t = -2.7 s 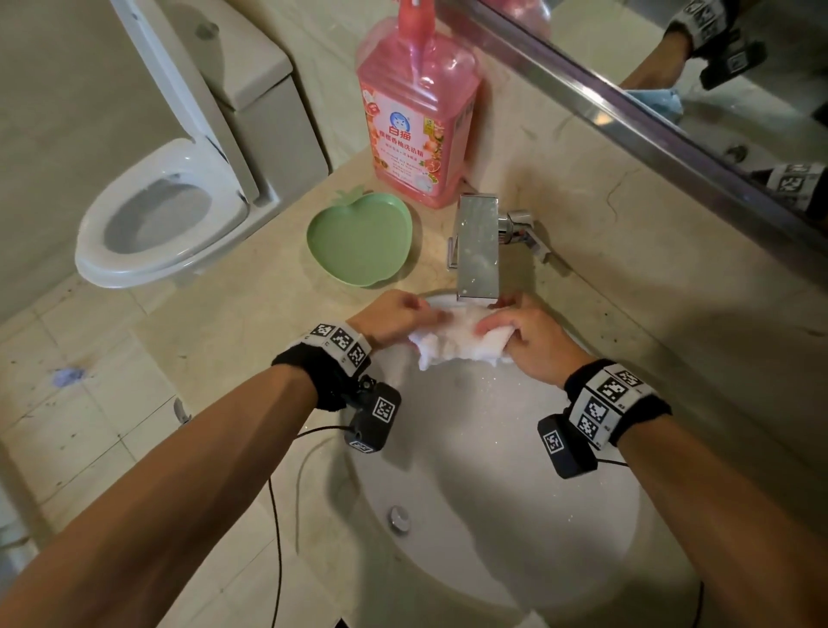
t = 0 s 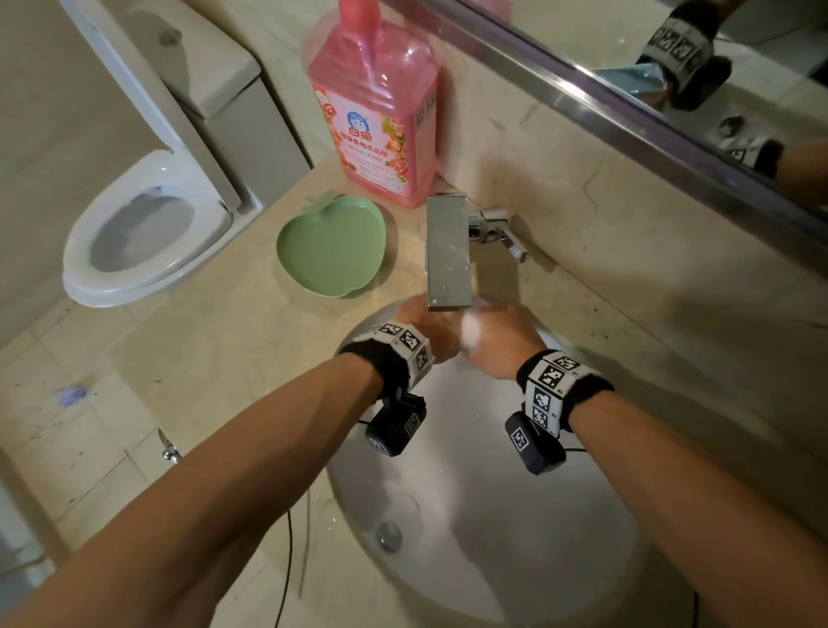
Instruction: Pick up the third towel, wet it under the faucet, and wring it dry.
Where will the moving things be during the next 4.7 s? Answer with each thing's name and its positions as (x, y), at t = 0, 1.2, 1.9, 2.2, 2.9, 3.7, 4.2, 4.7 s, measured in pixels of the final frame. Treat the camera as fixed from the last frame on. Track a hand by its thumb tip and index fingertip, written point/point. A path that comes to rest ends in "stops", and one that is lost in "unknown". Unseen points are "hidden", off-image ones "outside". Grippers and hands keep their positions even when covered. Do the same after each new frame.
small white towel: (470, 331) (450, 346) (433, 337) (445, 334) (438, 330) (454, 327) (468, 333) (467, 336)
left hand: (452, 330)/(448, 321) (430, 318)/(428, 307) (408, 342)/(406, 313) (435, 374)/(432, 325) (416, 325)/(417, 328) (451, 370)/(449, 307) (452, 337)/(444, 317) (451, 340)/(440, 326)
right hand: (462, 345)/(466, 341) (466, 334)/(471, 292) (450, 334)/(440, 297) (449, 328)/(445, 311) (464, 335)/(466, 308) (462, 347)/(465, 310) (445, 363)/(454, 332) (460, 346)/(457, 331)

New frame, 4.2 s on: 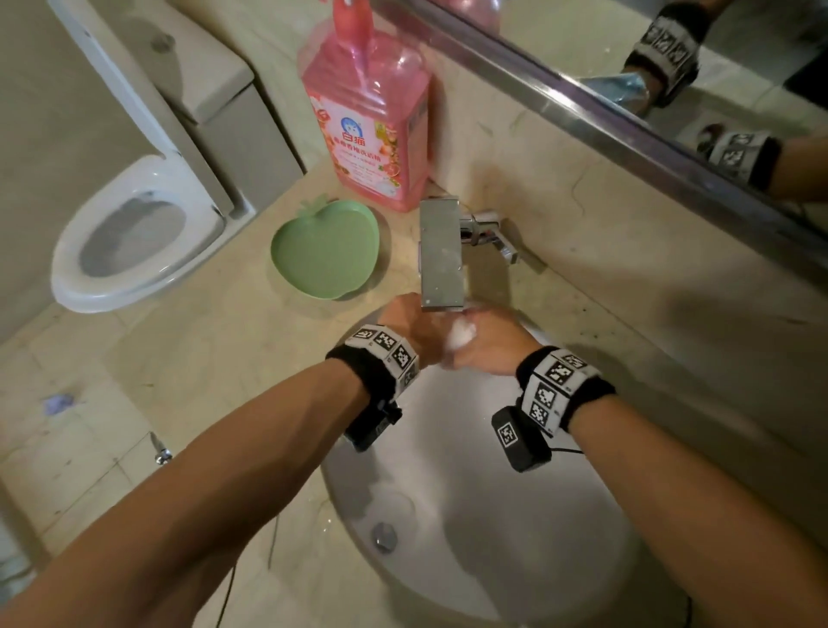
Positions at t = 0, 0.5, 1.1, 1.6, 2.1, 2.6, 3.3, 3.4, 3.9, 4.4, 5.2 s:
small white towel: (461, 334) (460, 337) (421, 333) (422, 339) (428, 341) (399, 335) (443, 345) (440, 340) (438, 349) (422, 336) (459, 339)
left hand: (445, 338)/(437, 318) (444, 341)/(434, 328) (408, 339)/(404, 331) (406, 314)/(401, 317) (410, 308)/(411, 306) (348, 286)/(356, 296) (440, 313)/(449, 318) (437, 327)/(450, 338) (414, 329)/(405, 317) (417, 314)/(422, 323) (429, 340)/(421, 327)
right hand: (439, 363)/(447, 333) (454, 347)/(451, 332) (426, 342)/(414, 295) (426, 347)/(432, 304) (454, 332)/(453, 316) (433, 356)/(449, 316) (438, 326)/(434, 306) (429, 345)/(432, 311) (474, 318)/(453, 316) (412, 354)/(419, 331) (455, 326)/(467, 328)

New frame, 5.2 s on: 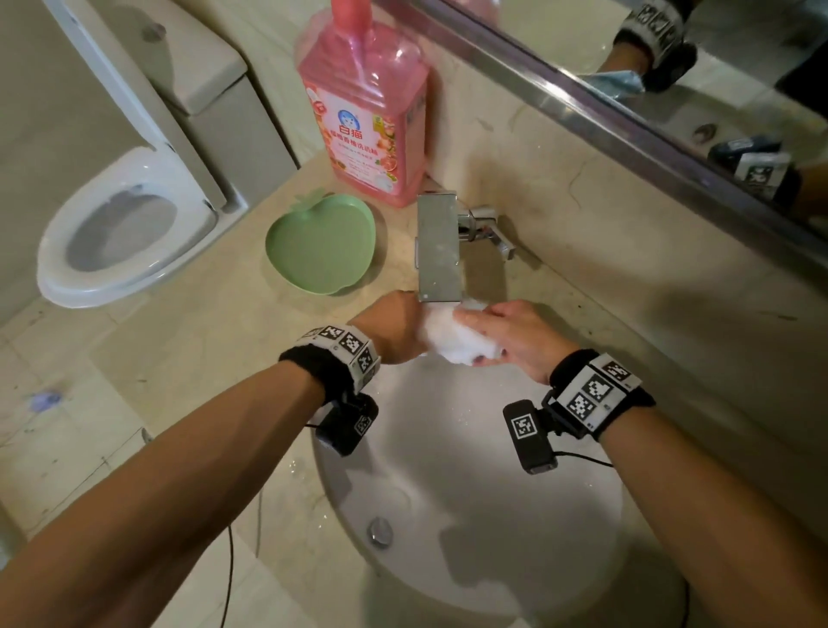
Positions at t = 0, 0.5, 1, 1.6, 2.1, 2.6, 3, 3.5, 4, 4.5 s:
small white towel: (455, 334) (438, 326) (455, 332) (415, 326) (426, 333) (426, 341) (416, 339) (418, 334) (460, 327) (427, 331)
left hand: (425, 335)/(418, 323) (420, 317)/(412, 320) (448, 330)/(448, 310) (411, 342)/(416, 320) (426, 322)/(430, 306) (404, 313)/(396, 299) (365, 339)/(391, 317) (404, 342)/(384, 320) (454, 335)/(450, 324) (407, 342)/(408, 308)
right hand: (452, 321)/(464, 323) (420, 351)/(431, 315) (456, 344)/(463, 341) (416, 341)/(421, 297) (434, 339)/(441, 307) (466, 345)/(459, 310) (464, 326)/(435, 315) (444, 336)/(436, 300) (470, 333)/(457, 303) (416, 366)/(432, 315)

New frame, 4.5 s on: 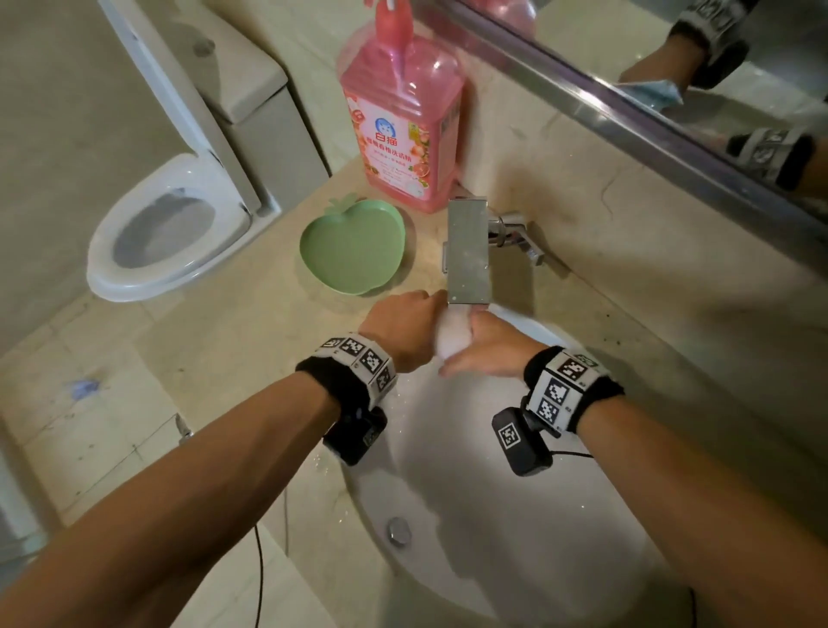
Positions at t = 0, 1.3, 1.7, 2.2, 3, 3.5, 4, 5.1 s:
small white towel: (452, 334) (440, 329) (449, 341) (452, 344) (473, 329) (468, 337) (462, 329) (462, 332)
left hand: (431, 345)/(434, 311) (431, 323)/(423, 312) (433, 301)/(419, 297) (443, 334)/(467, 318) (447, 331)/(445, 321) (466, 329)/(450, 335) (465, 342)/(450, 312) (457, 308)/(448, 300)
right hand: (440, 368)/(457, 319) (442, 346)/(447, 314) (466, 312)/(471, 314) (457, 335)/(460, 292) (458, 350)/(472, 314) (461, 346)/(461, 338) (457, 347)/(440, 317) (474, 339)/(479, 323)

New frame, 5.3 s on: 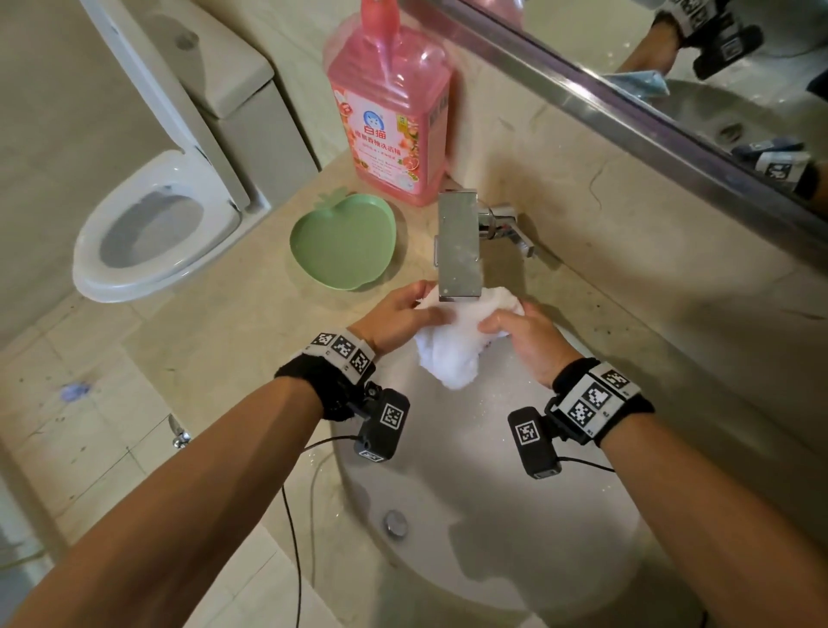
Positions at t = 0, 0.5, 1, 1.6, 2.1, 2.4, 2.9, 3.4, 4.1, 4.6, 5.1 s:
small white towel: (459, 334) (437, 330) (447, 337) (449, 332) (422, 321) (472, 319) (447, 317) (460, 323) (462, 322) (414, 331) (460, 331)
left hand: (451, 313)/(451, 293) (409, 321)/(396, 287) (402, 345)/(421, 325) (432, 346)/(428, 320) (416, 343)/(416, 319) (463, 341)/(450, 311) (438, 338)/(433, 280) (439, 331)/(437, 309) (448, 331)/(438, 287) (405, 325)/(414, 282) (456, 323)/(430, 309)
right hand: (478, 323)/(472, 313) (454, 353)/(460, 308) (478, 336)/(469, 306) (471, 338)/(454, 317) (443, 329)/(432, 307) (476, 336)/(472, 302) (449, 338)/(444, 316) (450, 351)/(444, 315) (449, 347)/(449, 325) (425, 333)/(427, 302) (477, 307)/(478, 301)

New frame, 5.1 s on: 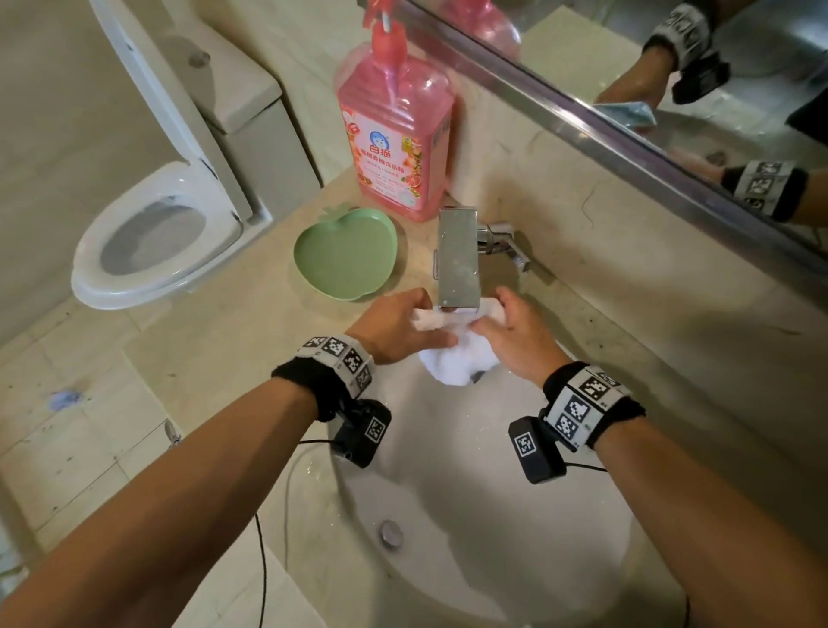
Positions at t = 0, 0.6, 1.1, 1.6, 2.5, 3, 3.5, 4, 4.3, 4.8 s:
small white towel: (458, 342) (440, 337) (456, 332) (484, 321) (429, 422) (413, 416) (436, 439) (433, 438) (433, 438) (436, 447)
chrome faucet lever: (516, 254) (516, 254) (516, 254) (518, 255) (500, 265) stops
left hand: (455, 334)/(430, 320) (433, 313)/(437, 321) (463, 366)/(455, 330) (474, 349)/(469, 310) (391, 396)/(413, 365) (371, 419)/(367, 416) (413, 459)/(404, 448) (396, 443)/(413, 386) (388, 426)/(415, 388) (416, 472)/(415, 460)
right hand: (475, 319)/(476, 313) (409, 352)/(426, 321) (466, 323)/(470, 296) (506, 309)/(523, 255) (400, 449)/(406, 411) (399, 451)/(422, 422) (442, 456)/(448, 425) (408, 471)/(419, 451) (396, 484)/(422, 450) (450, 452)/(456, 434)

